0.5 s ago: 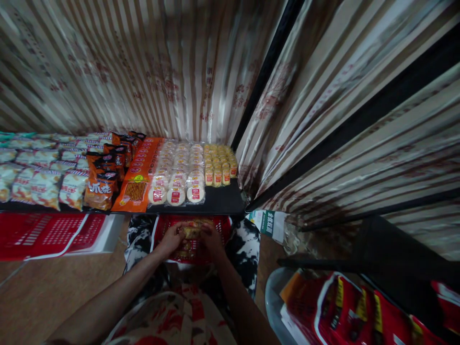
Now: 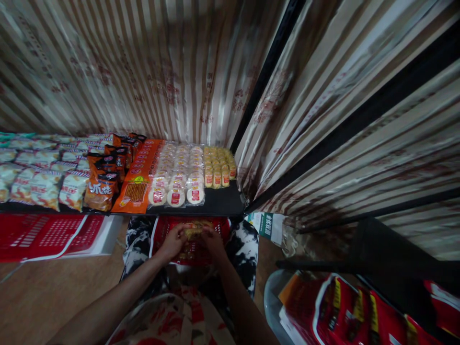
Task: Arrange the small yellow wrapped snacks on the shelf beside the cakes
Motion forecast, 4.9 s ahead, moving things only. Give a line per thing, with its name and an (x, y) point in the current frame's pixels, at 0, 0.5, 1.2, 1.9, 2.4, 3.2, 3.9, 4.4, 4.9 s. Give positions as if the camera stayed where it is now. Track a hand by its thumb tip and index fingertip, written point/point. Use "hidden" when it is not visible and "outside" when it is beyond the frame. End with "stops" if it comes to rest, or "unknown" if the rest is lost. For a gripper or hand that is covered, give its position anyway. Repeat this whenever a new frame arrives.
small yellow wrapped snack: (193, 231) (193, 230) (201, 231) (206, 226) (211, 220) (225, 199) (233, 191) (237, 188) (236, 179)
left hand: (187, 236)/(191, 228) (191, 234)/(193, 232) (192, 237)/(201, 228) (196, 222)/(202, 214) (206, 216)/(212, 209) (223, 201)/(229, 193) (229, 185)/(234, 183) (229, 191)/(233, 183) (226, 191)/(232, 182)
right hand: (200, 232)/(200, 229) (202, 232)/(201, 229) (212, 226)/(208, 222) (214, 227)/(214, 223) (217, 224)/(217, 220) (225, 204)/(229, 198) (233, 196)/(239, 191) (234, 192)/(241, 188) (235, 183)/(242, 178)

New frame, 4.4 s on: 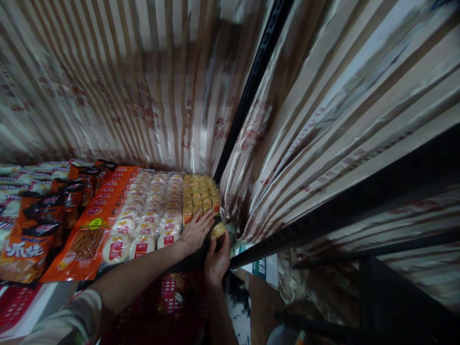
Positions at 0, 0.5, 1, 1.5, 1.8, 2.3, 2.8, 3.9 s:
small yellow wrapped snack: (218, 231) (218, 217) (218, 213) stops
right hand: (215, 237)/(224, 230) (217, 223)/(225, 216) (216, 219)/(215, 218) (216, 220)/(216, 214) (215, 222)/(215, 215) (214, 226)/(215, 216) (215, 227)/(214, 216) (216, 232)/(217, 220)

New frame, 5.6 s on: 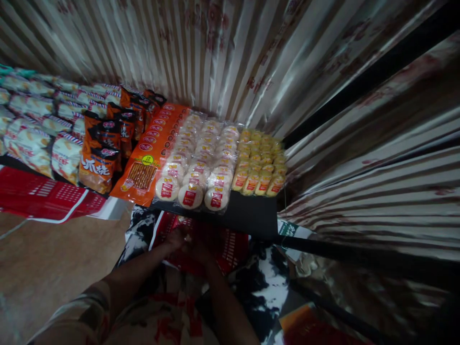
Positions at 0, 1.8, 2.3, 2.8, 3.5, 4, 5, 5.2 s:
small yellow wrapped snack: hidden hidden hidden (206, 248) (214, 252) (225, 253) (230, 239) (236, 234)

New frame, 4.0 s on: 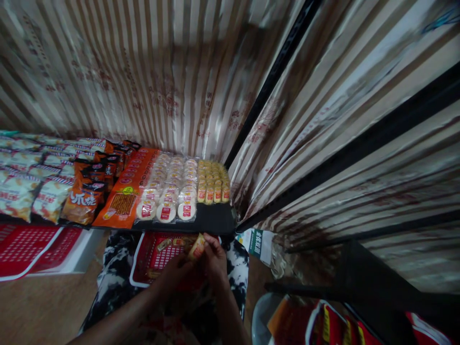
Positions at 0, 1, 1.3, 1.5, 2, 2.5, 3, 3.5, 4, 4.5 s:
small yellow wrapped snack: (198, 247) (200, 236) (203, 230) (205, 227) (208, 218) (207, 210) (205, 201) stops
left hand: (195, 262)/(196, 258) (196, 250)/(198, 247) (199, 242)/(201, 241) (202, 238)/(203, 241) (201, 236)/(203, 225) (198, 228)/(203, 216) (196, 220)/(203, 208) (195, 217)/(202, 205) (199, 216)/(202, 206) (200, 215)/(202, 206)
right hand: (206, 243)/(204, 238) (205, 237)/(211, 229) (203, 237)/(207, 230) (202, 235)/(209, 227) (205, 224)/(210, 218) (204, 216)/(210, 209) (204, 208)/(209, 200) stops

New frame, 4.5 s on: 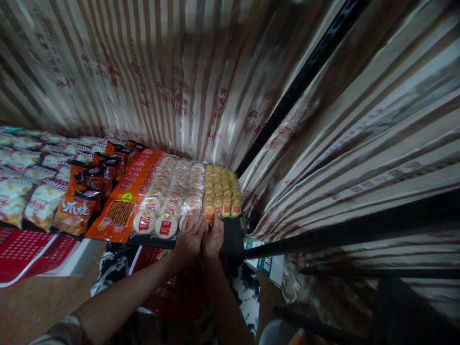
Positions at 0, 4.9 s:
left hand: (203, 233)/(207, 221) (177, 287)/(189, 272)
right hand: (208, 222)/(215, 211) (189, 270)/(185, 272)

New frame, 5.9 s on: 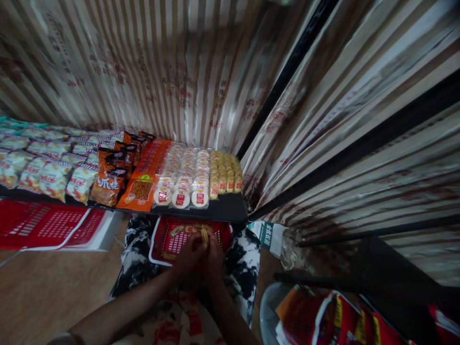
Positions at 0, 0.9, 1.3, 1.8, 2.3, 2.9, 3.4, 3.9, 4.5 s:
small yellow wrapped snack: (205, 237) (200, 233) (201, 232) (213, 225) (226, 207) (228, 195) (227, 190) stops
left hand: (206, 244)/(206, 237) (193, 232)/(197, 231) (198, 227)/(201, 233) (214, 218)/(211, 225) (222, 208)/(220, 211) (225, 204)/(226, 199) (220, 200)/(219, 194) stops

